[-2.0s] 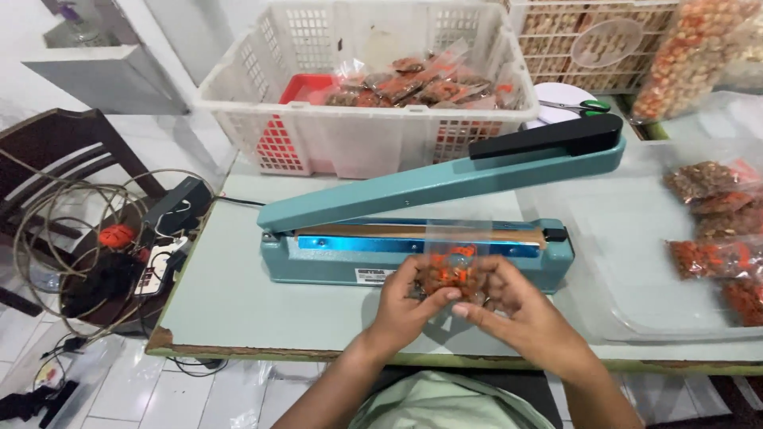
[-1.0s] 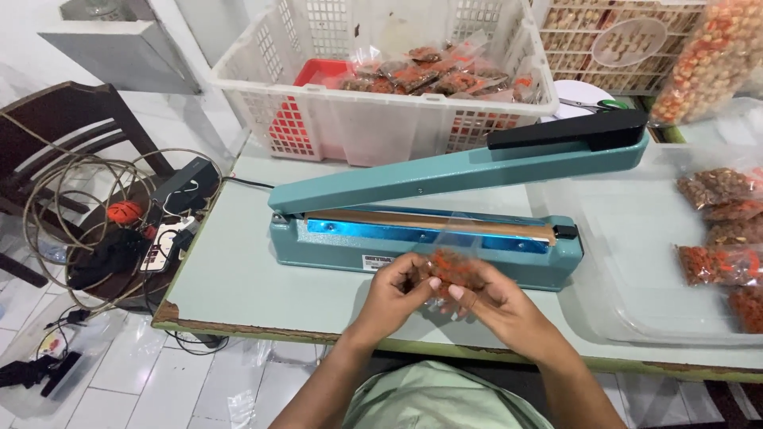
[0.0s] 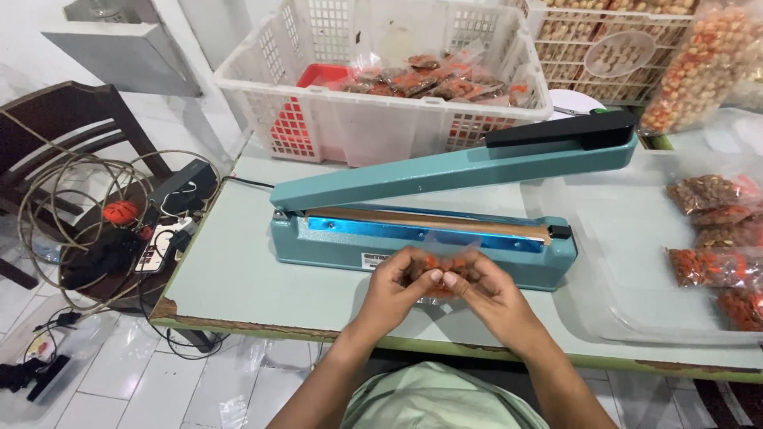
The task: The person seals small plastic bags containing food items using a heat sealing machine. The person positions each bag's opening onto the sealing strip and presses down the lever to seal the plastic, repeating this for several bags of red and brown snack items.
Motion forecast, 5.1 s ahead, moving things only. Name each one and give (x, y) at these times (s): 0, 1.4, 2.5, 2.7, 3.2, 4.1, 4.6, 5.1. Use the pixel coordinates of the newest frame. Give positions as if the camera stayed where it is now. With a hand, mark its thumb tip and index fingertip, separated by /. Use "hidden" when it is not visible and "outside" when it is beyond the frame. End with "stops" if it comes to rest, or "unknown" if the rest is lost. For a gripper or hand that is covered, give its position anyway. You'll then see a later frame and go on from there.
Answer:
small clear bag of red and brown snacks: (442, 269) (439, 273) (436, 269) (437, 268) (435, 267) (425, 258) (415, 255) (415, 249)
left hand: (440, 273)/(435, 266) (433, 260)/(433, 261) (425, 253)/(428, 260) (419, 251)/(428, 254) (437, 272)/(426, 245) (415, 255)/(405, 247) (401, 263)/(381, 254) (413, 273)/(406, 234)
right hand: (450, 275)/(440, 262) (445, 282)/(444, 265) (454, 265)/(444, 250) (456, 261)/(447, 246) (454, 261)/(445, 247) (471, 254)/(462, 239) (425, 247)/(406, 221) (425, 230)/(403, 213)

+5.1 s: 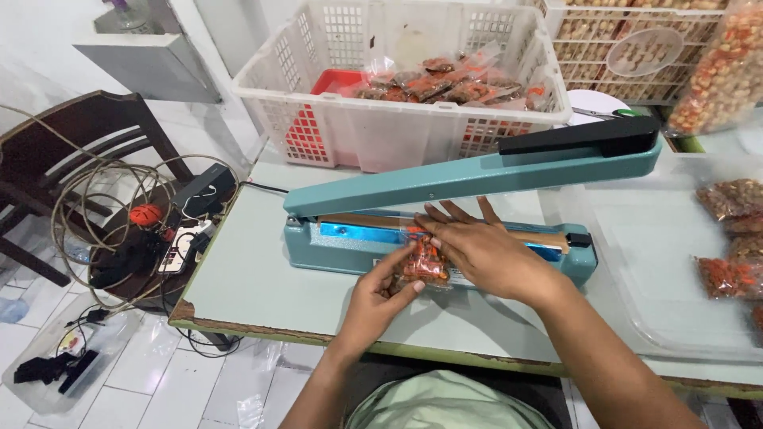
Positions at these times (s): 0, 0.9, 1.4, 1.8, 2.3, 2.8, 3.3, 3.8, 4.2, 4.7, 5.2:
teal heat sealer lever with black handle: (475, 175) (475, 175) (475, 175) (475, 175) (475, 175) (448, 207) (445, 211) (443, 212) (447, 214) (441, 211) (440, 211)
left hand: (423, 282)/(417, 241) (421, 282)/(420, 249) (417, 280)/(415, 248) (418, 281)/(414, 249) (413, 278)/(414, 249) (412, 273)/(413, 245) (410, 271)/(410, 244) (406, 268)/(407, 242) (377, 259)/(377, 245) (563, 281)/(547, 216) (553, 286)/(557, 201)
right hand: (434, 240)/(413, 221) (443, 246)/(423, 233) (447, 251)/(431, 233) (454, 253)/(441, 224) (564, 62)/(564, 42) (542, 158)/(532, 164) (542, 169)/(527, 174) (544, 174)/(524, 182) (528, 170)/(522, 183) (540, 183)/(529, 191) (538, 185)/(529, 188)

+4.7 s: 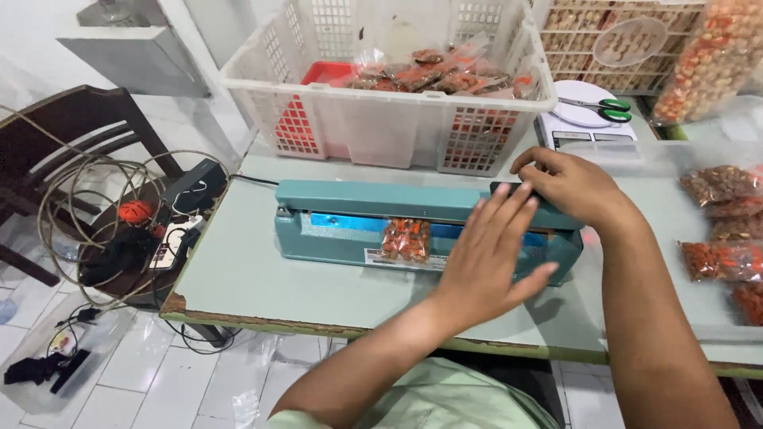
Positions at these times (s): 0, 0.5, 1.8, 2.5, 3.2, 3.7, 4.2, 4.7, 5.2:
left hand: (550, 266)/(534, 202) (542, 273)/(544, 189) (551, 266)/(543, 187) (543, 265)/(542, 191) (546, 266)/(543, 192) (545, 266)/(542, 192) (489, 289)/(478, 248) (410, 256)/(416, 242) (411, 255)/(415, 241)
right hand: (527, 171)/(517, 180) (526, 173)/(518, 177) (526, 167)/(516, 172) (525, 171)/(515, 178) (525, 173)/(516, 178) (525, 171)/(515, 176) (533, 166)/(523, 178) (533, 166)/(521, 177) (543, 142)/(533, 149)

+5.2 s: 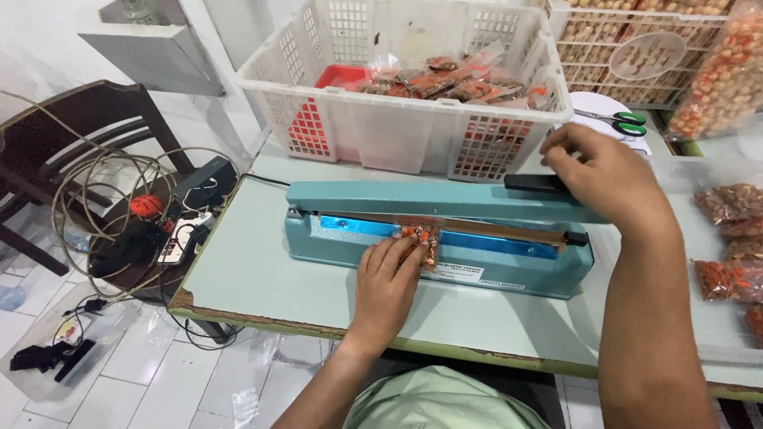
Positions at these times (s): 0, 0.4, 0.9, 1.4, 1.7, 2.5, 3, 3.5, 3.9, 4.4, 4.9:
small clear bag of red and brown snacks: (418, 243) (417, 242) (398, 236) (467, 256) (472, 275) (450, 302) (444, 301) (448, 295) (455, 294) (447, 281) (462, 288)
teal heat sealer lever with black handle: (449, 199) (472, 175) stops
left hand: (418, 261)/(423, 246) (418, 263)/(421, 247) (394, 253)/(392, 239) (462, 311)/(473, 302) (439, 292)/(436, 266) (447, 284)/(446, 290) (435, 278)/(435, 283) (429, 274)/(436, 275) (439, 290)/(449, 277) (439, 302)/(435, 285) (445, 296)/(438, 270)
right hand: (556, 152)/(545, 159) (619, 112)/(611, 99) (603, 249)/(603, 244) (480, 289)/(458, 260) (484, 287)/(465, 264) (459, 292)/(457, 288) (473, 289)/(471, 293) (455, 302)/(445, 282) (462, 299)/(449, 286) (450, 312)/(450, 286) (464, 300)/(450, 278)

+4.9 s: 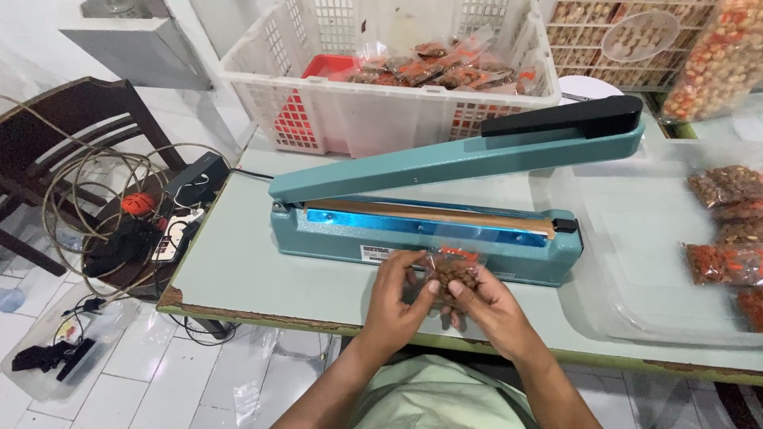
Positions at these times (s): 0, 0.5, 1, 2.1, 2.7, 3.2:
left hand: (435, 285)/(428, 259) (440, 282)/(420, 292) (440, 283)/(426, 288) (438, 283)/(426, 285) (441, 292)/(446, 260) (444, 299)/(448, 259)

